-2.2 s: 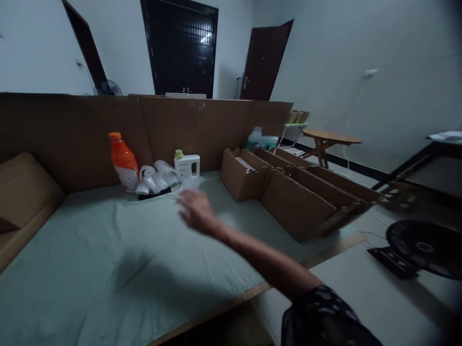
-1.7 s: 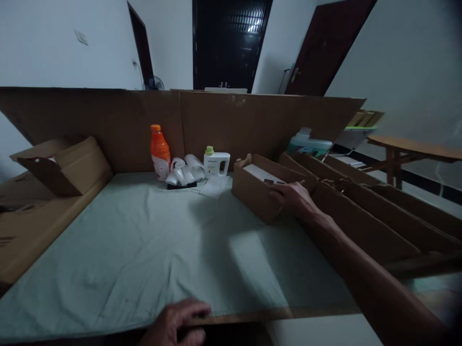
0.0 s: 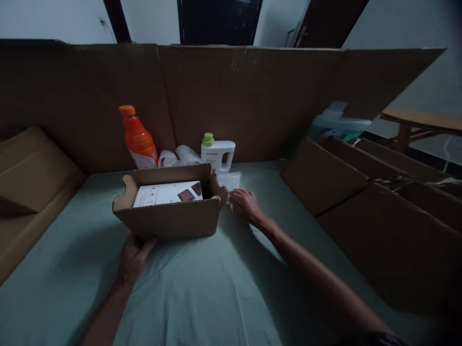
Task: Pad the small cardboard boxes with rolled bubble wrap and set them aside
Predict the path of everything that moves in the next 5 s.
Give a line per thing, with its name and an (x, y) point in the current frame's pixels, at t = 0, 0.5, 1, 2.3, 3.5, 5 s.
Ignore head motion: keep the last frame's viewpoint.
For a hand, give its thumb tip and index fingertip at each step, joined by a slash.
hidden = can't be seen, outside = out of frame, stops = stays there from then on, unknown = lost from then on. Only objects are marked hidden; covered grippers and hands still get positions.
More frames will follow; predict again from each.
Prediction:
small open cardboard box with white package: (172, 205) (177, 204) (156, 213) (147, 211) (147, 209) (158, 206)
long bubble wrap strip: (230, 185) (240, 251) stops
short bubble wrap sheet: hidden hidden hidden (227, 167) (219, 232) (260, 220)
left hand: (155, 235)/(146, 222) (154, 237)/(146, 221) (129, 239)/(123, 224) (121, 236)/(117, 225) (122, 236)/(117, 224) (139, 234)/(132, 221)
right hand: (231, 202)/(227, 204) (243, 234)/(235, 212) (192, 236)/(190, 211) (237, 145)/(236, 142) (244, 260)/(232, 263) (193, 231)/(192, 206)

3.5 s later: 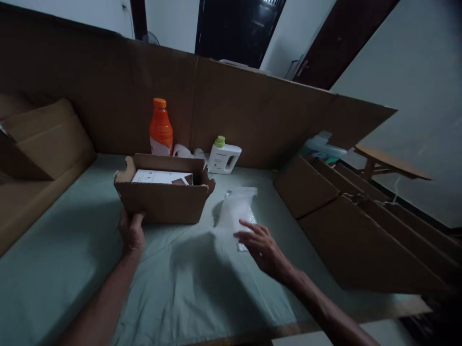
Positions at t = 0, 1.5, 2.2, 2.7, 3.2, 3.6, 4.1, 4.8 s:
small open cardboard box with white package: (164, 191) (178, 188) (184, 185) stops
long bubble wrap strip: (246, 229) (246, 229) (259, 254) (281, 274) (255, 271) (253, 273) (249, 296) (246, 283)
short bubble wrap sheet: (232, 213) (259, 212) (257, 209) (259, 214) (253, 213) (265, 204) (235, 228) (230, 217)
left hand: (142, 210)/(136, 200) (158, 211)/(150, 200) (222, 273)/(230, 259) (228, 286)/(237, 288) (237, 339)/(242, 316) (234, 336)/(242, 314) (233, 332)/(238, 318) (230, 328)/(240, 319)
right hand: (244, 240)/(234, 242) (202, 215)/(203, 195) (258, 228)/(251, 219) (252, 208)/(248, 210) (253, 204)/(254, 202) (267, 200)/(268, 204) (240, 222)/(243, 209) (239, 216)/(235, 212)

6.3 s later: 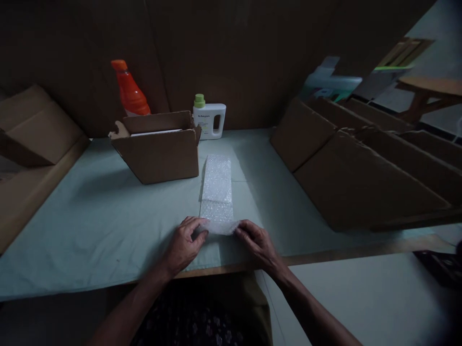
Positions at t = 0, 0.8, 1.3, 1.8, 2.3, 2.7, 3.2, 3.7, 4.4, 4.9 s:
long bubble wrap strip: (217, 206) (214, 216) (207, 199) (207, 199) (210, 210) (211, 207) (212, 207) (211, 207) (212, 198) (211, 198)
short bubble wrap sheet: (217, 180) (215, 189) (211, 238) (207, 257) (209, 240) (208, 233) (209, 231) (208, 229) (209, 222) (208, 221)
left hand: (203, 231)/(210, 224) (201, 244)/(211, 241) (187, 260)/(194, 242) (188, 263)/(201, 252) (193, 254)/(205, 244) (196, 245)/(199, 233) (196, 242)/(199, 223) (192, 260)/(205, 232) (201, 227)/(206, 210) (198, 236)/(207, 221)
right hand: (236, 229)/(234, 234) (229, 198)/(226, 200) (233, 270)/(224, 273) (226, 296)/(215, 295) (229, 265)/(224, 266) (221, 251)/(219, 243) (223, 268)/(217, 259) (225, 248)/(218, 250) (223, 251)/(215, 245) (221, 234)/(212, 229)

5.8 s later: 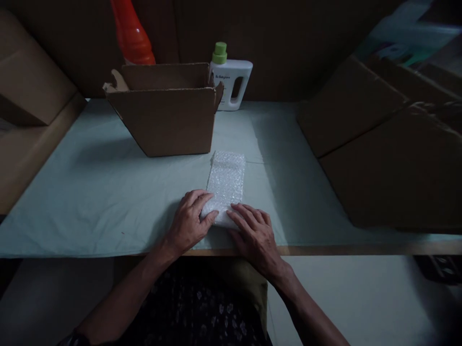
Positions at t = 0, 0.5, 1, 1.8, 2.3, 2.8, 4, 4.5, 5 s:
long bubble wrap strip: (225, 189) (224, 196) (225, 192) (222, 203) (223, 195) (225, 192) (200, 219) (208, 217) (231, 113)
left hand: (213, 210)/(215, 196) (209, 219)/(213, 195) (214, 198)/(210, 182) (211, 206)/(210, 184) (213, 188)/(211, 182) (216, 180)/(218, 179) (205, 235)/(206, 219) (198, 228)/(203, 223) (146, 112)/(140, 83)
right hand: (231, 226)/(226, 213) (233, 221)/(230, 205) (232, 220)/(232, 204) (236, 209)/(235, 196) (225, 219)/(225, 199) (232, 203)/(223, 191) (211, 246)/(211, 211) (211, 226)/(213, 203) (241, 96)/(242, 107)

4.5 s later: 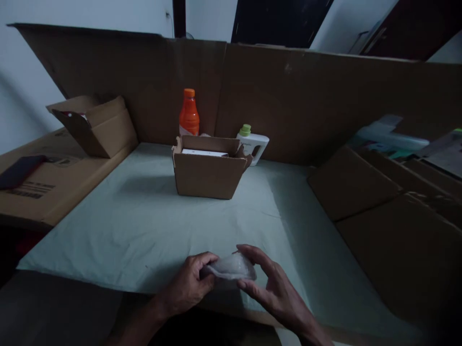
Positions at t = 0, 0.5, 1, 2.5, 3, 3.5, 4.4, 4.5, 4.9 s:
small open cardboard box with white package: (209, 168) (209, 168) (211, 165) (213, 171) (213, 171) (213, 171) (230, 174) (236, 176) (176, 191)
long bubble wrap strip: (231, 267) (261, 180) (237, 149) (242, 150) hidden hidden (262, 155) stops
left hand: (220, 277)/(223, 272) (197, 170)/(198, 152) (190, 161)/(200, 160) (233, 160)/(233, 162) (237, 155)/(233, 153) (239, 151)/(235, 151) (208, 187)/(202, 168) (207, 196)/(202, 174) (153, 231)/(140, 211)
right hand: (237, 278)/(237, 253) (273, 179)/(270, 181) (248, 144)/(251, 142) (242, 154)/(246, 152) (233, 156)/(234, 151) (229, 155)/(232, 150) (248, 183)/(251, 176) (251, 188)/(255, 181) (202, 196)/(203, 186)

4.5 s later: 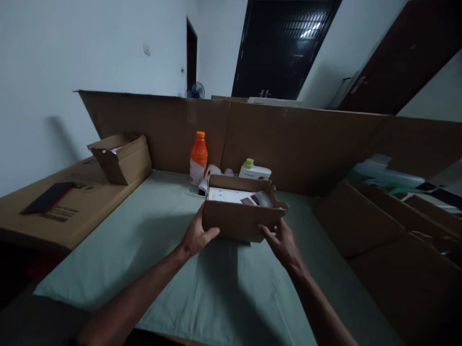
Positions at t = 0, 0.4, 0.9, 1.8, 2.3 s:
small open cardboard box with white package: (240, 210) (185, 222) (190, 218) (82, 186) (84, 182)
left hand: (213, 228)/(208, 207) (163, 262)/(151, 241) (162, 253)/(149, 212) unknown
right hand: (254, 222)/(257, 214) (209, 228)/(210, 217) (208, 231)/(214, 220) (109, 193)/(118, 173) (121, 205)/(120, 190)

